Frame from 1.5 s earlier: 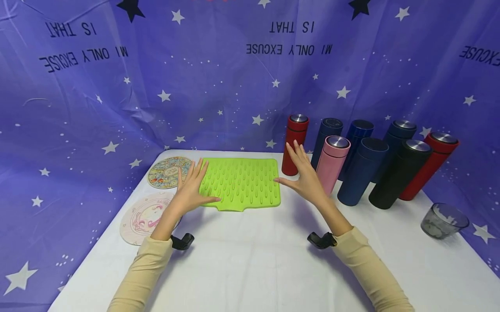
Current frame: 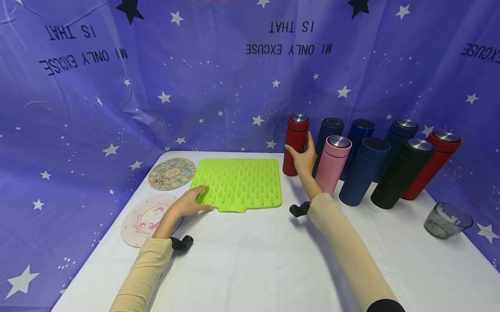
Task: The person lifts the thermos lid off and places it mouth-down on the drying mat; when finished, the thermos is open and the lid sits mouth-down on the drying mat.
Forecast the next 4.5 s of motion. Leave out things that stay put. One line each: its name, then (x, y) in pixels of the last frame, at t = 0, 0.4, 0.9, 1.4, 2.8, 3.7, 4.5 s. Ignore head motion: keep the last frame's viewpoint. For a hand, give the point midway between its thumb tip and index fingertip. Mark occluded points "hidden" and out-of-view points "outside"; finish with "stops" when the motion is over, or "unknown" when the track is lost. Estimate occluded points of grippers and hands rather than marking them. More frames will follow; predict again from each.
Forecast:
red thermos body: (294, 148) (294, 148) (293, 147) (296, 159) (289, 185) (292, 183) (294, 183)
red thermos lid with steel top: (298, 121) (298, 122) (299, 119) (294, 129) (250, 179) stops
left hand: (208, 197) (208, 197) (215, 185) (238, 163) (256, 181) (254, 173) (251, 176)
right hand: (297, 137) (295, 138) (294, 136) (293, 148) (277, 186) stops

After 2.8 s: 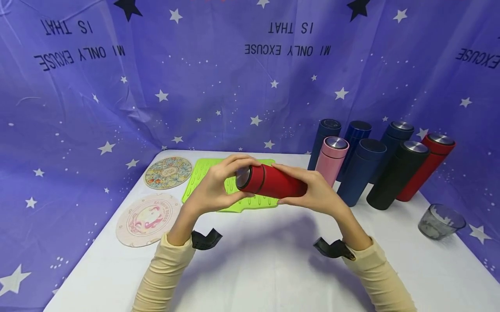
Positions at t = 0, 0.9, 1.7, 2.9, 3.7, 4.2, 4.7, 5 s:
red thermos lid with steel top: (249, 179) (249, 173) (248, 175) (250, 176) (245, 168) (236, 164) (216, 158) (207, 158)
left hand: (255, 180) (253, 173) (250, 176) (254, 178) (247, 170) (237, 164) (216, 160) (208, 158)
right hand: (275, 186) (277, 185) (277, 185) (280, 186) (282, 180) (284, 176) (277, 176) (276, 171)

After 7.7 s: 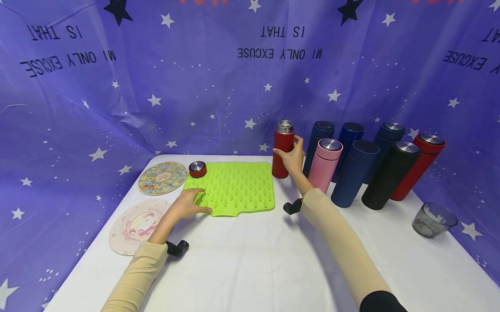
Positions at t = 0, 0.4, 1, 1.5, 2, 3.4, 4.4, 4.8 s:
pink thermos body: (321, 173) (321, 173) (321, 173) (321, 173) (321, 173) (320, 175) (305, 184) (294, 192)
pink thermos lid with steel top: (330, 148) (330, 148) (330, 148) (330, 148) (330, 148) (329, 148) (300, 150) (270, 177)
left hand: (206, 200) (206, 201) (205, 201) (206, 201) (206, 201) (207, 198) (242, 171) (262, 185)
right hand: (283, 142) (283, 143) (285, 149) (290, 168) (321, 175) (323, 166) (304, 173) (287, 191)

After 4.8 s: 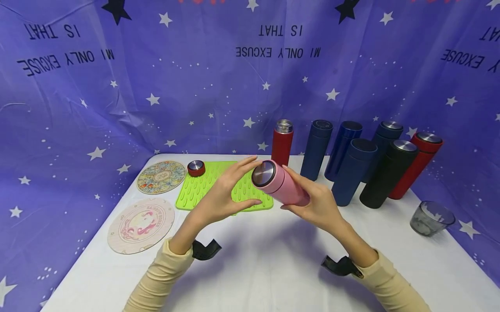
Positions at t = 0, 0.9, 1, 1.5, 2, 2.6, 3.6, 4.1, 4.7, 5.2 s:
pink thermos body: (289, 190) (289, 199) (288, 199) (289, 199) (296, 193) (289, 201) stops
pink thermos lid with steel top: (267, 176) (253, 192) (252, 192) (251, 191) (252, 183) (253, 193) stops
left hand: (259, 183) (258, 196) (257, 196) (256, 195) (257, 184) (257, 197) stops
right hand: (284, 190) (281, 202) (281, 203) (279, 202) (279, 196) (281, 204) stops

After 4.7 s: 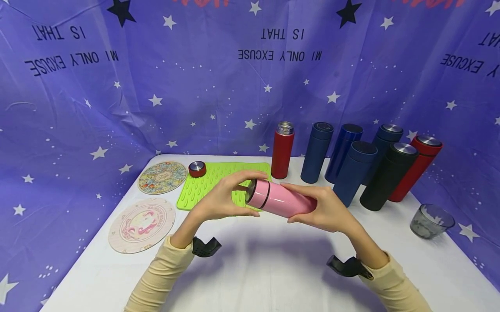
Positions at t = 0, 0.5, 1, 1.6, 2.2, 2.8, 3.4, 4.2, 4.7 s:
pink thermos body: (292, 201) (291, 202) (298, 198) (293, 201) (295, 198) (300, 197) (301, 192) (297, 183) (299, 184)
pink thermos lid with steel top: (257, 193) (256, 194) (257, 189) (259, 193) (260, 190) (259, 189) (256, 182) (240, 174) (228, 169)
left hand: (261, 197) (259, 198) (259, 192) (260, 196) (259, 193) (259, 191) (255, 182) (242, 175) (228, 168)
right hand: (284, 205) (284, 206) (284, 201) (286, 205) (288, 202) (288, 198) (291, 193) (296, 188) (295, 179)

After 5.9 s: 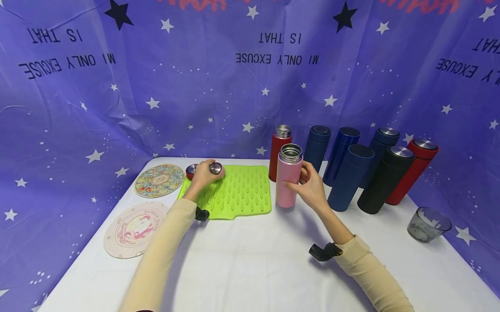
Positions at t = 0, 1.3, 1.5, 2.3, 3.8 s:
pink thermos body: (288, 178) (283, 169) stops
left hand: (217, 168) (211, 174) (211, 185) (207, 207) (207, 208)
right hand: (290, 173) (283, 163) (283, 162) (287, 163) (316, 149)

